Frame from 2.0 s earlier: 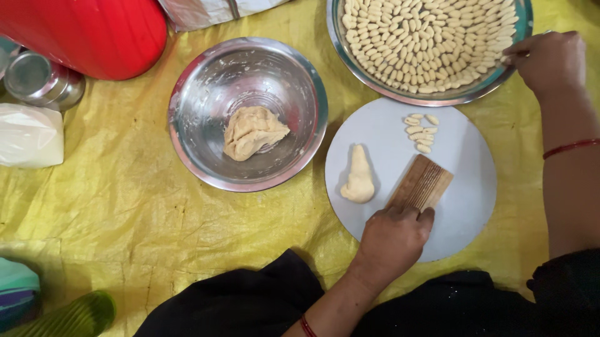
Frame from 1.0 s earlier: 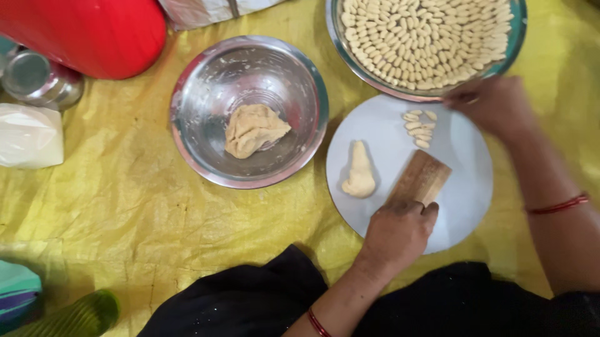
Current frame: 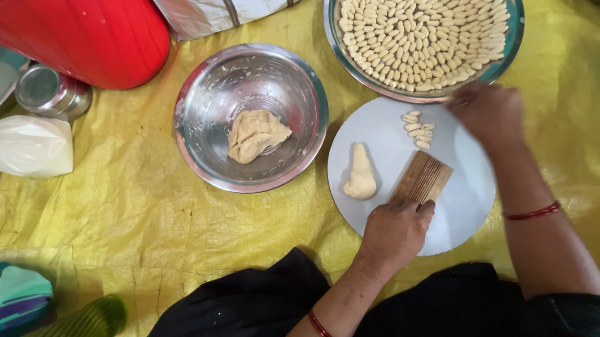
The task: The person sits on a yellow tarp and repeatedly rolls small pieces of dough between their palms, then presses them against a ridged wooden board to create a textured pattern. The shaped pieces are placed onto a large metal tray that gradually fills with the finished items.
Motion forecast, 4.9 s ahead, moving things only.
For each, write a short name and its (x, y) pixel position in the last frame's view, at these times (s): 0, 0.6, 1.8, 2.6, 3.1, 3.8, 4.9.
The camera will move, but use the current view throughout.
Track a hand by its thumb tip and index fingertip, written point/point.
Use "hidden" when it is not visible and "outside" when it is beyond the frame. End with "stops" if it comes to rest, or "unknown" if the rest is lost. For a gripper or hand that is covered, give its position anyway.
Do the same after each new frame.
small ridged dough piece: (457, 94) (489, 72) (492, 66) hidden hidden hidden hidden
small ridged dough piece: (428, 126) (428, 126) (428, 126) (428, 126) (427, 126) (486, 67) hidden
right hand: (447, 104)/(459, 97) (491, 70)/(496, 66) (505, 65)/(503, 62) (486, 67)/(486, 64) (431, 130)/(429, 120) (497, 70)/(493, 67) (428, 138)/(434, 132)

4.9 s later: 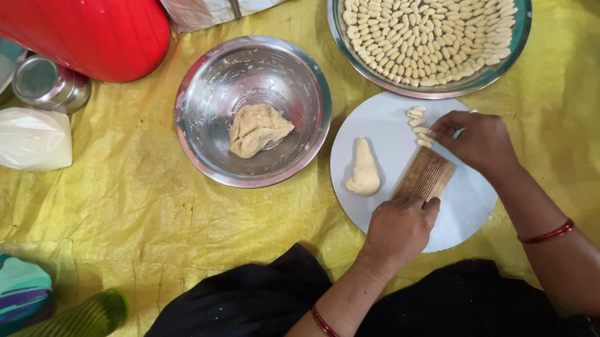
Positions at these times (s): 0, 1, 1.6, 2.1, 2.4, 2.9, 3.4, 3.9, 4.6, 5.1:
small ridged dough piece: (418, 109) (418, 109) (420, 112) (473, 85) (495, 67) (485, 71) (480, 71) hidden hidden hidden
small ridged dough piece: (414, 114) (414, 114) (417, 116) (477, 88) (500, 68) (498, 65) (501, 61) hidden hidden (525, 131)
left hand: (429, 213)/(428, 210) (429, 216)/(429, 215) (429, 215)/(433, 208) (429, 214)/(428, 216) (428, 218)/(426, 218) (423, 218)/(426, 216) (427, 218)/(429, 216) (427, 218)/(429, 216) (431, 217)/(429, 217) (399, 183)/(404, 168)
right hand: (435, 135)/(441, 129) (509, 72)/(500, 65) (413, 125)/(423, 109) (477, 90)/(475, 82) (490, 76)/(494, 68) (490, 73)/(495, 65) (488, 68)/(488, 64) (480, 79)/(491, 71) (531, 47)/(531, 49) (522, 110)/(521, 110)

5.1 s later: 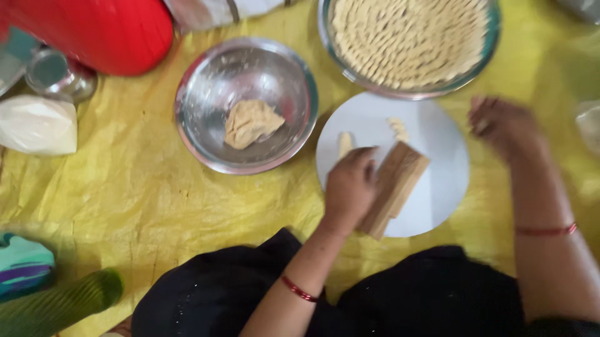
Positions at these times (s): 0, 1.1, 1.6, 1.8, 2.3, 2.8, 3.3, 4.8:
large metal tray of shaped dough: (409, 28) (404, 18) (404, 19) (407, 22) (405, 18) (397, 13) (394, 16) (411, 22)
small ridged dough piece: (481, 125) (499, 140) (498, 138) (496, 140) (493, 138) (487, 135) (490, 141) (488, 19)
left hand: (372, 167)/(376, 153) (350, 70)/(348, 71) (344, 62)/(346, 66) (352, 70)/(351, 72) (349, 73)/(343, 77) (329, 64)/(317, 77) (343, 69)/(317, 75) (333, 102)/(344, 105)
right hand: (482, 110)/(481, 110) (508, 135)/(518, 124) (508, 134)/(517, 123) (505, 131)/(514, 121) (500, 131)/(508, 120) (493, 129)/(504, 116) (488, 128)/(501, 116) (483, 27)/(493, 19)

